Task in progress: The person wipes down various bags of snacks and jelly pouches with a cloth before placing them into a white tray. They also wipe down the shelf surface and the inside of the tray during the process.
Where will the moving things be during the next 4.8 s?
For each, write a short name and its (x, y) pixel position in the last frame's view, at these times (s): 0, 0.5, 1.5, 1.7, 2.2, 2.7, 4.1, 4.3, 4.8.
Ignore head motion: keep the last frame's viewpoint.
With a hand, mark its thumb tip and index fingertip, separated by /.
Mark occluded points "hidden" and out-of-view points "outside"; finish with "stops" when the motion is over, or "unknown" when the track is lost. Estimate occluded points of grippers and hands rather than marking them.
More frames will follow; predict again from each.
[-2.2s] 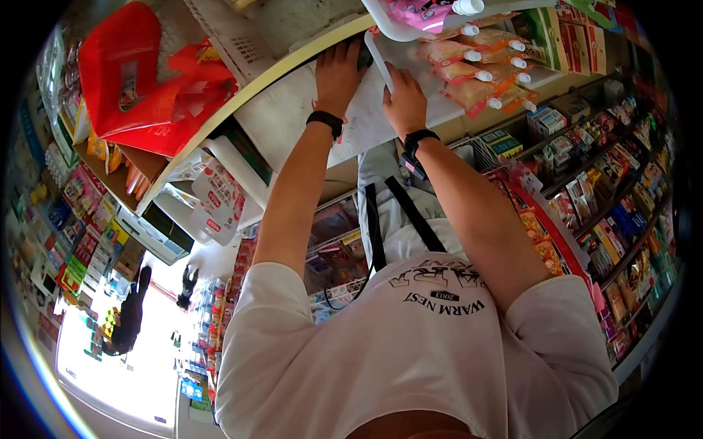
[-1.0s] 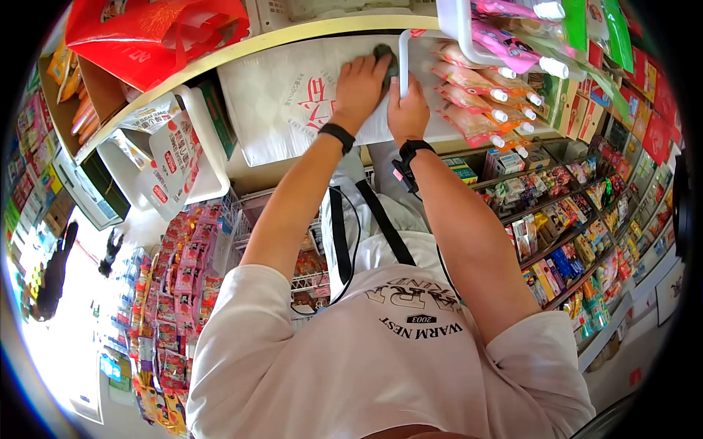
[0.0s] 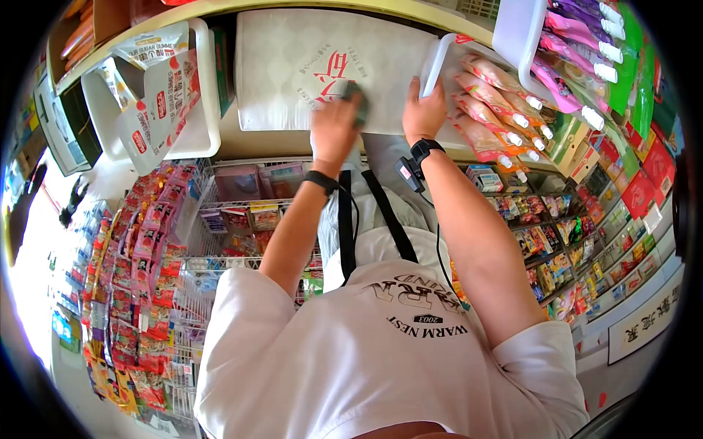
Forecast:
dark green cloth: (355, 101) (369, 93) (500, 20) (492, 15) (360, 117) (251, 206) (268, 161) (273, 160) (261, 142)
white tray of purple jelly pouches and green and pink packs: (571, 53) (571, 53) (589, 51) (573, 40) (528, 70) (348, 142) (342, 102) (342, 101) (342, 86)
left hand: (356, 118)/(355, 94) (370, 107)/(365, 90) outside outside (375, 73)/(376, 53) (244, 183)/(243, 164) (254, 141)/(255, 142) (259, 143)/(265, 143) (248, 124)/(243, 120)
right hand: (416, 76)/(430, 71) (415, 75)/(430, 67) (618, 108)/(615, 89) (608, 82)/(597, 64) (589, 114)/(582, 103) (432, 128)/(434, 128) (421, 108)/(414, 105) (419, 108)/(415, 107) (414, 100)/(412, 93)

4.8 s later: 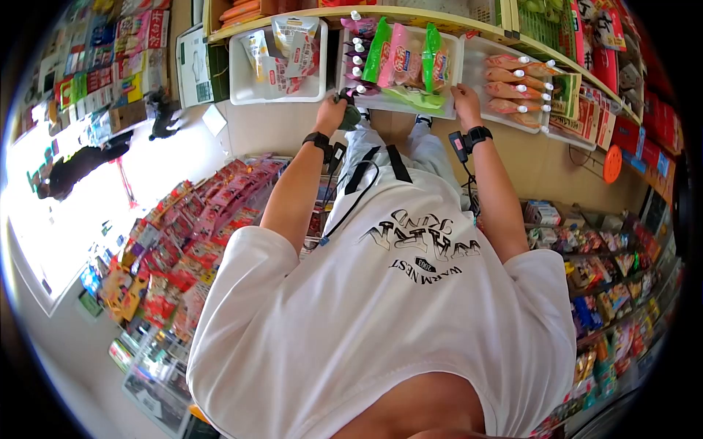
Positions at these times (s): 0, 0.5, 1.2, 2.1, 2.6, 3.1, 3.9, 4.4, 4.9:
dark green cloth: (348, 114) (264, 126) (266, 114) (242, 160) (351, 161) (444, 129) (552, 141) (569, 106) (584, 68)
white tray for gummy bags: (278, 63) (278, 63) (278, 64) (264, 93) (457, 98) (548, 122) (621, 132) (636, 105) (622, 49)
pink strawberry gummy bag: (283, 75) (283, 75) (283, 75) (283, 75) (283, 75) (283, 75) (283, 75) (283, 75) (623, 74)
left hand: (342, 97)/(337, 98) (264, 113)/(272, 115) (250, 91)/(261, 95) (223, 128)/(232, 128) (352, 111)/(346, 101) (481, 87)/(461, 77) (572, 109)/(554, 98) (586, 73)/(567, 65) (591, 40)/(577, 37)
right hand: (451, 83)/(452, 83) (437, 129)/(433, 128) (318, 75)/(329, 68) (345, 115)/(354, 99) (498, 173)/(502, 146) (535, 196)/(545, 174) (620, 178)/(616, 159) (643, 153)/(637, 137) (629, 85)/(633, 83)

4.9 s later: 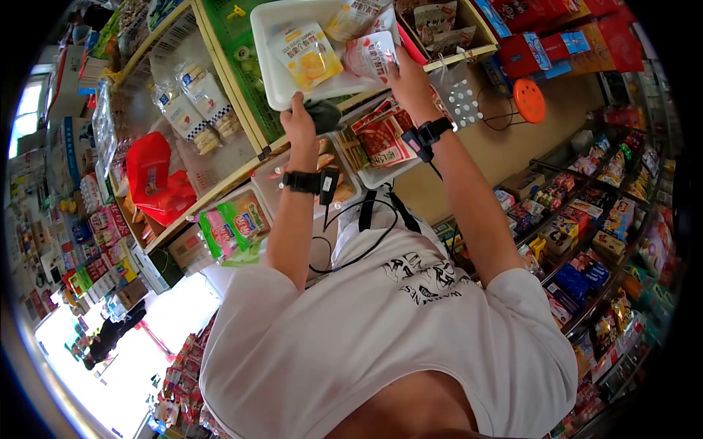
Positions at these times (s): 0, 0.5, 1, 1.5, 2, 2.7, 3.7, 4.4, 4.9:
dark green cloth: (323, 116) (336, 102) (323, 194) (334, 204) (370, 199) (448, 222) (502, 227) (491, 127) (522, 182)
pink strawberry gummy bag: (371, 57) (407, 81) (371, 175) (370, 167) (411, 156) (444, 190) (482, 176) (520, 195) (521, 205)
left hand: (297, 89)/(299, 94) (318, 76)/(327, 85) (343, 173)/(340, 170) (344, 175)/(344, 172) (387, 167)/(377, 166) (445, 198)/(446, 186) (472, 226)/(499, 224) (490, 115)/(510, 97) (509, 220)/(521, 180)
right hand: (386, 60)/(399, 44) (445, 83)/(435, 77) (384, 140)/(374, 120) (395, 196)/(382, 149) (439, 188)/(440, 137) (464, 188)/(456, 141) (508, 190)/(500, 178) (533, 205)/(534, 178) (501, 213)/(533, 178)

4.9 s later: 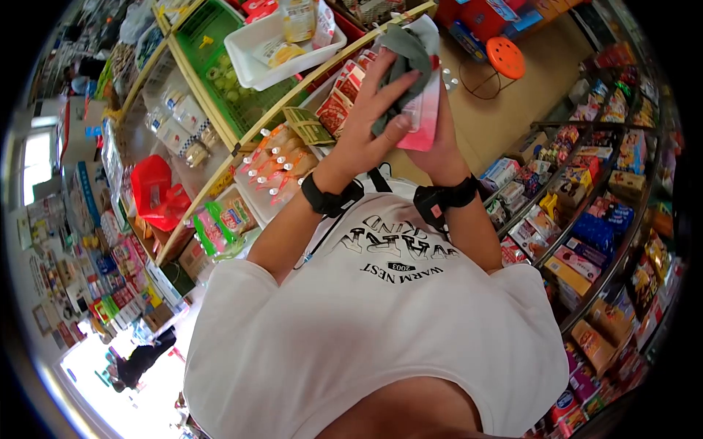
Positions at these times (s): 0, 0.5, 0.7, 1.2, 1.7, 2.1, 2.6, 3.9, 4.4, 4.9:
dark green cloth: (402, 66) (378, 93) (353, 127) (250, 147) (253, 175) (224, 163) (219, 133) (281, 67) (259, 82) (263, 107)
pink strawberry gummy bag: (420, 93) (390, 74) (373, 76) (283, 112) (289, 136) (289, 125) (197, 96) (246, 114) stops
pink strawberry gummy bag: (323, 26) (323, 26) (323, 26) (323, 26) (323, 28) (322, 30) (322, 31) (337, 63) (333, 74) (340, 72)
left hand: (404, 111)/(409, 69) (380, 144)/(382, 95) (339, 154)/(349, 135) (268, 142)/(242, 120) (257, 162)/(257, 146) (223, 127)/(226, 118) (193, 118)/(200, 118) (289, 75)/(272, 40) (274, 105)/(244, 69) (266, 93)/(275, 85)
right hand: (401, 112)/(422, 60) (399, 73)/(351, 66) (381, 70)/(340, 69) (277, 99)/(258, 97) (255, 175)/(283, 109) (273, 111)/(305, 89) (324, 28)/(337, 21) (303, 59)/(293, 48) (306, 67)/(304, 61) (329, 34)/(322, 29)

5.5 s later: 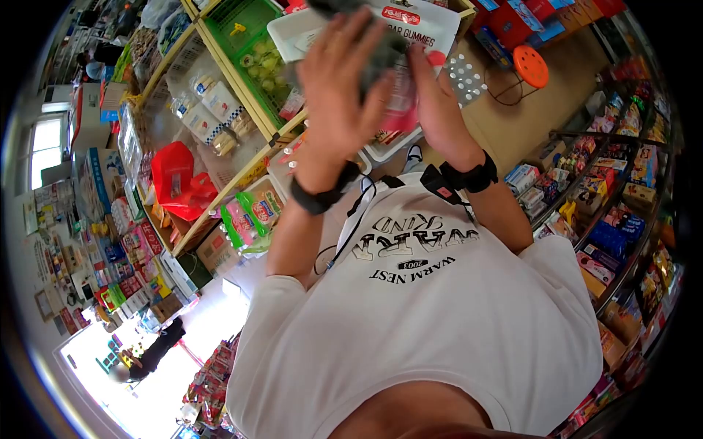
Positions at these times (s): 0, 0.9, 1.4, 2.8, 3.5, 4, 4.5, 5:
dark green cloth: (373, 49) (399, 76) (390, 107) (352, 101) (402, 154) (440, 97) (382, 93) (412, 109)
pink strawberry gummy bag: (409, 55) (424, 86) (425, 112) (409, 95) (431, 70) (428, 72) (465, 77) (423, 80)
left hand: (386, 73)/(376, 25) (415, 87)/(411, 41) (392, 125)/(385, 79) (364, 118)/(352, 84) (398, 167)/(398, 134) (443, 124)/(448, 88) (392, 94)/(382, 76) (429, 99)/(407, 106)
right hand: (421, 42)/(393, 36) (399, 128)/(449, 42) (476, 76)/(412, 68) (462, 57)/(380, 56) (464, 42)/(435, 31) (421, 108)/(408, 83) (454, 45)/(444, 46) (437, 39)/(427, 44)

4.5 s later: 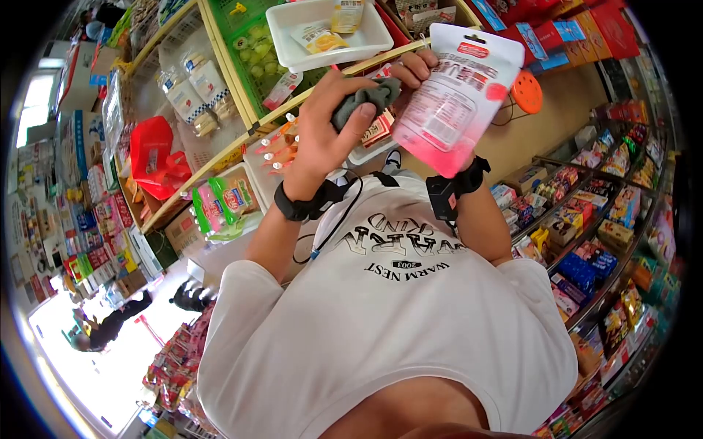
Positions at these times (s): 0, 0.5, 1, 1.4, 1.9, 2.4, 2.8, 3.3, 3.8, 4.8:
dark green cloth: (367, 103) (397, 121) (271, 112) (274, 79) (337, 25) (352, 59) (337, 98) (403, 46) (431, 78) (423, 66)
pink strawberry gummy bag: (457, 99) (413, 92) (250, 72) hidden hidden hidden (279, 67) stops
yellow and white gummy bag: (347, 14) (347, 14) (347, 14) (347, 14) (350, 11) (384, 35) (370, 68) (392, 49) (419, 39) (410, 56)
left hand: (377, 107)/(370, 85) (416, 113)/(391, 117) (245, 79)/(256, 94) (267, 49)/(272, 52) (344, 4)/(336, 11) (354, 30)/(355, 37) (337, 63)/(345, 69) (409, 58)/(411, 32) (439, 93)/(447, 76) (428, 78)/(429, 53)
right hand: (452, 65)/(442, 64) (436, 53)/(424, 57) (483, 66)/(483, 84) (495, 90)/(492, 82) (506, 130)/(501, 125) (444, 50)/(433, 41) (377, 81)/(364, 65) (422, 38)/(397, 41) (457, 36)/(424, 37) (446, 32)/(404, 30)

